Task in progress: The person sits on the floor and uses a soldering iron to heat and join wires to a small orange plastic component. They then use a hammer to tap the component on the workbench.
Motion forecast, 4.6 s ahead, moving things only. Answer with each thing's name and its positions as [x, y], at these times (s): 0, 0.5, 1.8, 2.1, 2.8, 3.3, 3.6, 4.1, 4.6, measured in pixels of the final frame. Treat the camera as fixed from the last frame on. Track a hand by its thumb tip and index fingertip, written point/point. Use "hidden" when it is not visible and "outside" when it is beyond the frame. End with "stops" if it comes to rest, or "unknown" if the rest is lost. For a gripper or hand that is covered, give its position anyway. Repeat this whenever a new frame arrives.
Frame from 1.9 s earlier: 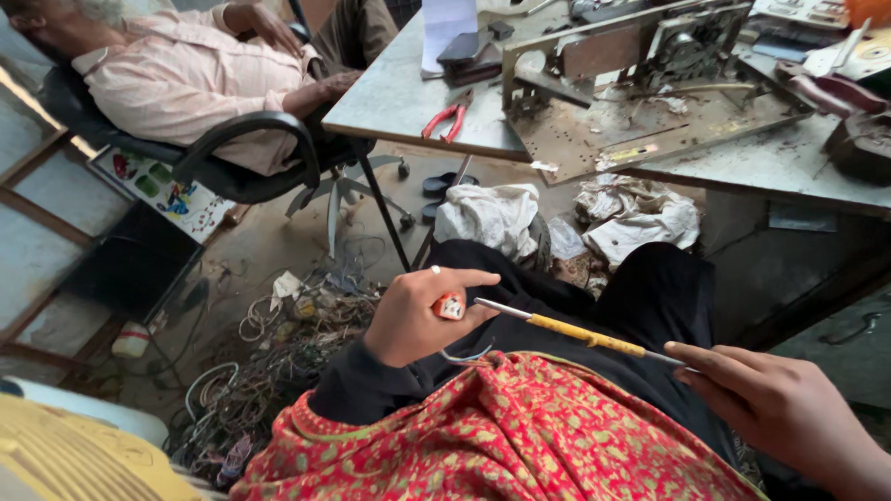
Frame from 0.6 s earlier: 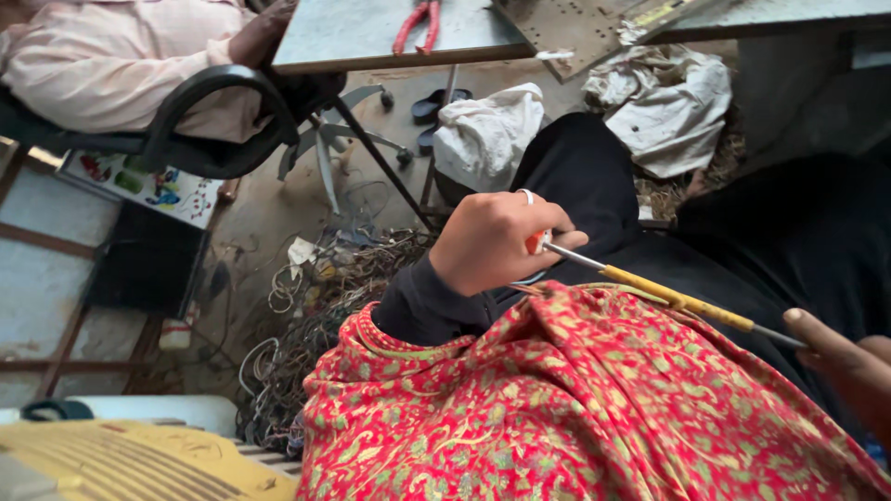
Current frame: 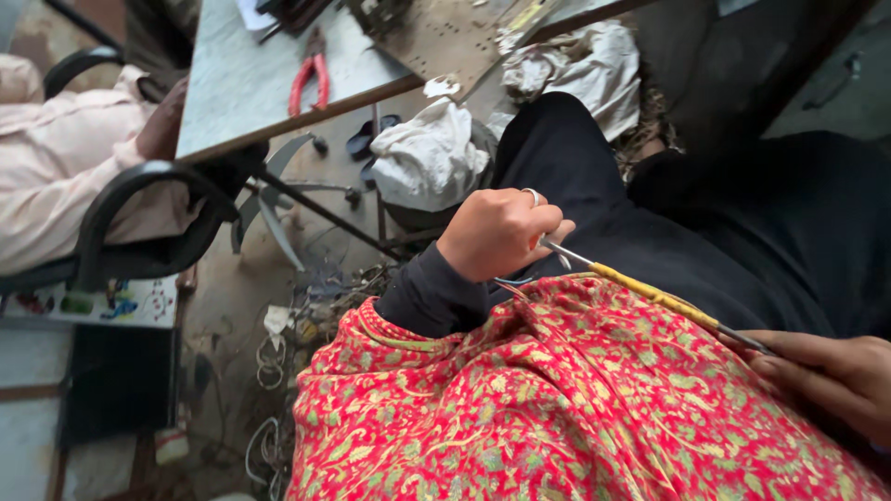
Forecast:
long screwdriver with yellow-wrapped shaft and green handle: [692, 313] [682, 320] [753, 316] [755, 304] [741, 290] [720, 269] [715, 273] [703, 275] [716, 272]
small orange plastic component with wires: [540, 242] [536, 211] [532, 261] [520, 271] [495, 245] [468, 244] [461, 223] [480, 244] [513, 223]
left hand: [572, 229]/[542, 230] [593, 198]/[550, 205] [576, 296]/[584, 281] [557, 316]/[572, 298] [545, 260]/[549, 242] [513, 244]/[515, 237] [501, 219]/[502, 207] [514, 246]/[521, 246] [539, 235]/[533, 199]
right hand: [761, 364]/[737, 348] [745, 385]/[707, 386] [837, 343]/[847, 333] [826, 283]/[845, 319] unknown

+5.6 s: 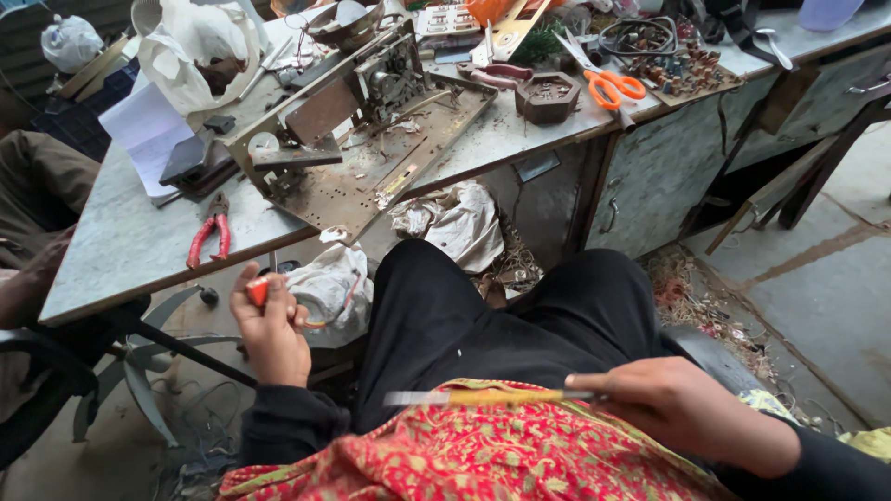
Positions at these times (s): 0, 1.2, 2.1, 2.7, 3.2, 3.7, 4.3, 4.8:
long screwdriver with yellow-wrapped shaft and green handle: [536, 397] [573, 332] [592, 324] [633, 245] [678, 206] [704, 202] [694, 209] [690, 213]
small orange plastic component with wires: [259, 291] hidden [624, 333] [641, 298] [660, 262] [671, 256] [663, 263] [659, 262]
left hand: [276, 283]/[252, 267] [494, 307]/[502, 275] [496, 271]/[499, 270] [505, 280]/[503, 275] [499, 283]/[493, 280] [502, 286]/[500, 277] [520, 297]/[515, 295] [520, 304]/[514, 301]
right hand: [602, 412]/[572, 378] [608, 373]/[595, 332] [627, 361]/[620, 309] [643, 321]/[638, 283] [660, 277]/[652, 250] [678, 262]/[664, 250] [671, 269]/[656, 257] [668, 270]/[652, 258]

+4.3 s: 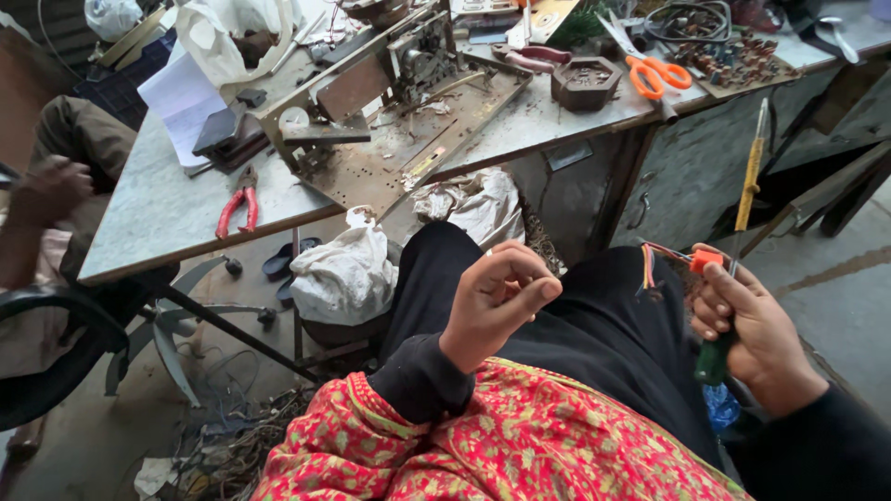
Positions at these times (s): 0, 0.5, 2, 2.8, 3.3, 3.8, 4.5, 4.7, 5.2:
long screwdriver with yellow-wrapped shaft and green handle: [746, 206] [741, 210] [669, 235] [596, 275] [596, 272] [609, 262] [640, 251] stops
small orange plastic component with wires: [706, 262] [702, 261] [646, 295] [602, 335] [600, 333] [614, 330] [633, 315] stops
left hand: [554, 287]/[549, 285] [553, 295]/[546, 291] [599, 359]/[604, 305] [598, 355]/[606, 325] [597, 347]/[601, 322] [596, 354]/[593, 299] [591, 335]/[585, 334] [591, 333]/[588, 332] [584, 322]/[578, 342]
right hand: [714, 269]/[697, 255] [711, 270]/[694, 256] [663, 304]/[637, 291] [614, 339]/[600, 350] [626, 332]/[606, 351] [633, 322]/[620, 351] [654, 303]/[625, 328] stops

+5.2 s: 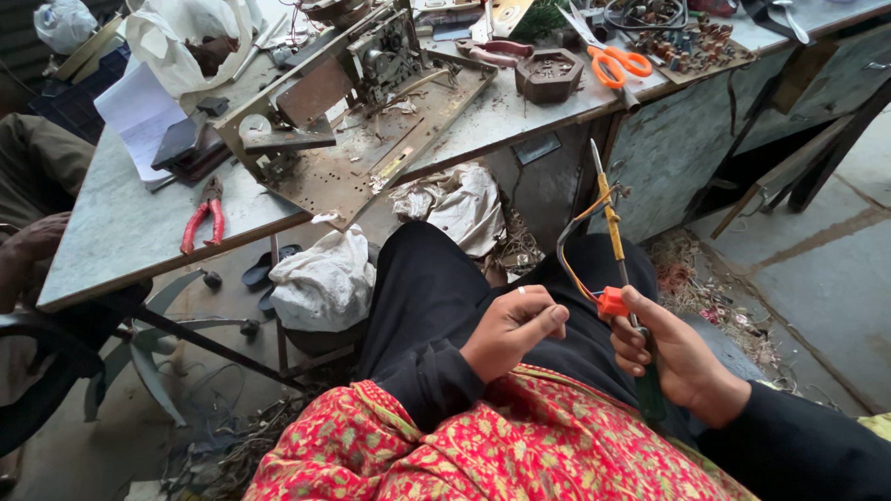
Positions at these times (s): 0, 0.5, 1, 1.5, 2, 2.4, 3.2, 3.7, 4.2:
long screwdriver with yellow-wrapped shaft and green handle: [615, 239] [616, 239] [613, 240] [603, 242] [581, 258] [593, 248] [624, 228] [629, 228] [613, 239]
small orange plastic component with wires: [613, 303] [613, 303] [611, 303] [604, 306] [589, 325] [592, 317] [602, 299] [606, 294] [598, 307]
left hand: [562, 314]/[558, 334] [563, 314]/[555, 337] [557, 302]/[553, 335] [572, 317]/[569, 306] [574, 327]/[574, 312] [545, 288]/[550, 280] [537, 281]/[526, 268] [520, 266]/[532, 255] [497, 246]/[523, 260]
right hand: [633, 289]/[608, 318] [634, 290]/[610, 317] [631, 290]/[605, 316] [626, 295]/[602, 318] [604, 316]/[589, 331] [606, 311]/[597, 324] [608, 309]/[606, 302] [613, 306]/[605, 296] [610, 317]/[594, 300]

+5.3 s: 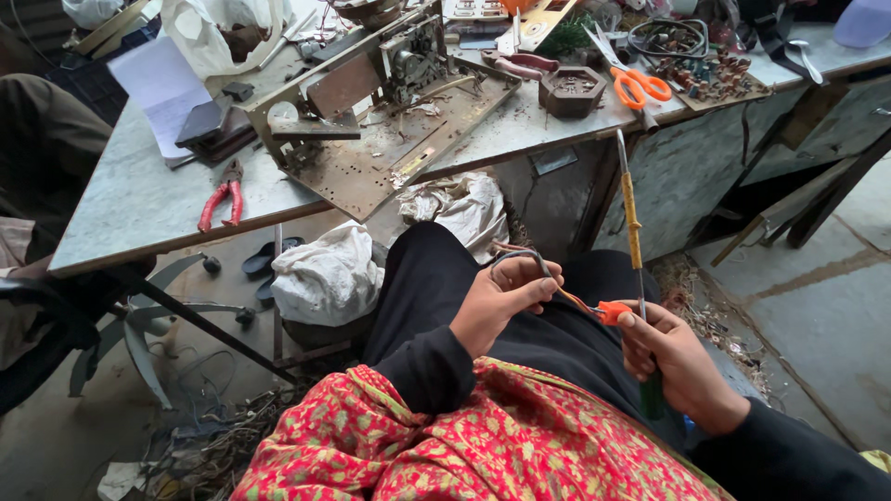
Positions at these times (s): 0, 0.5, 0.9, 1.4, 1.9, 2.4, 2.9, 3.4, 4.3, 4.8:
long screwdriver with yellow-wrapped shaft and green handle: [635, 245] [634, 245] [622, 250] [660, 240] [665, 238] [661, 240] [658, 239] stops
small orange plastic component with wires: [613, 313] [613, 312] [603, 317] [631, 294] [635, 292] [633, 294] stops
left hand: [547, 283]/[555, 272] [547, 281]/[561, 269] [542, 274]/[559, 273] [519, 253]/[522, 233] [521, 260]/[528, 255] [532, 291]/[539, 286] [509, 310]/[512, 309] [522, 299]/[531, 303] [536, 273]/[535, 304] [537, 280]/[550, 290]
right hand: [627, 315]/[610, 316] [630, 311]/[614, 318] [621, 318]/[602, 319] [653, 293]/[629, 300] [657, 289]/[647, 306] [655, 293]/[642, 306] [652, 292]/[638, 305] [650, 292]/[637, 304] stops

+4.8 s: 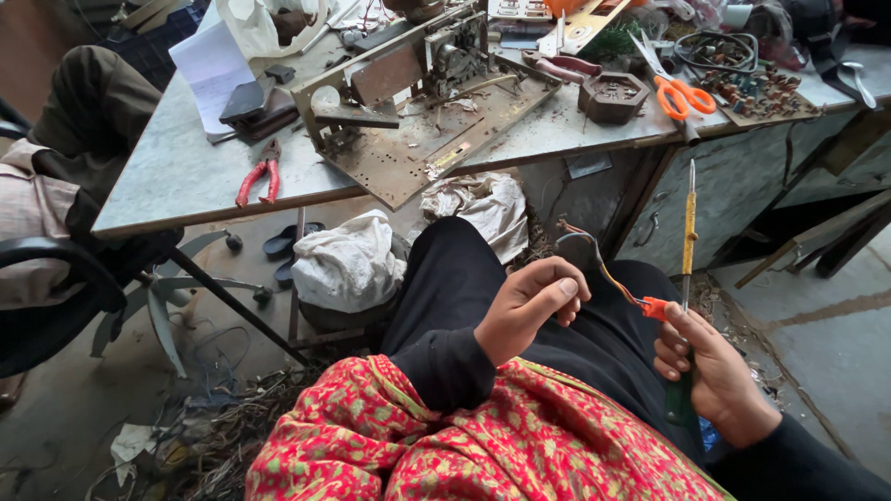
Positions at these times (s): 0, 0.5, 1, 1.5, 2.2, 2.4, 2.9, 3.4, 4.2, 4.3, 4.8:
left hand: [568, 283]/[580, 295] [574, 306]/[579, 306] [578, 304]/[590, 309] [574, 288]/[583, 311] [580, 294]/[583, 318] [583, 300]/[583, 323] [582, 303]/[588, 322] [581, 318]/[611, 322] [604, 336]/[604, 337] [601, 332]/[607, 337] [592, 330]/[605, 337]

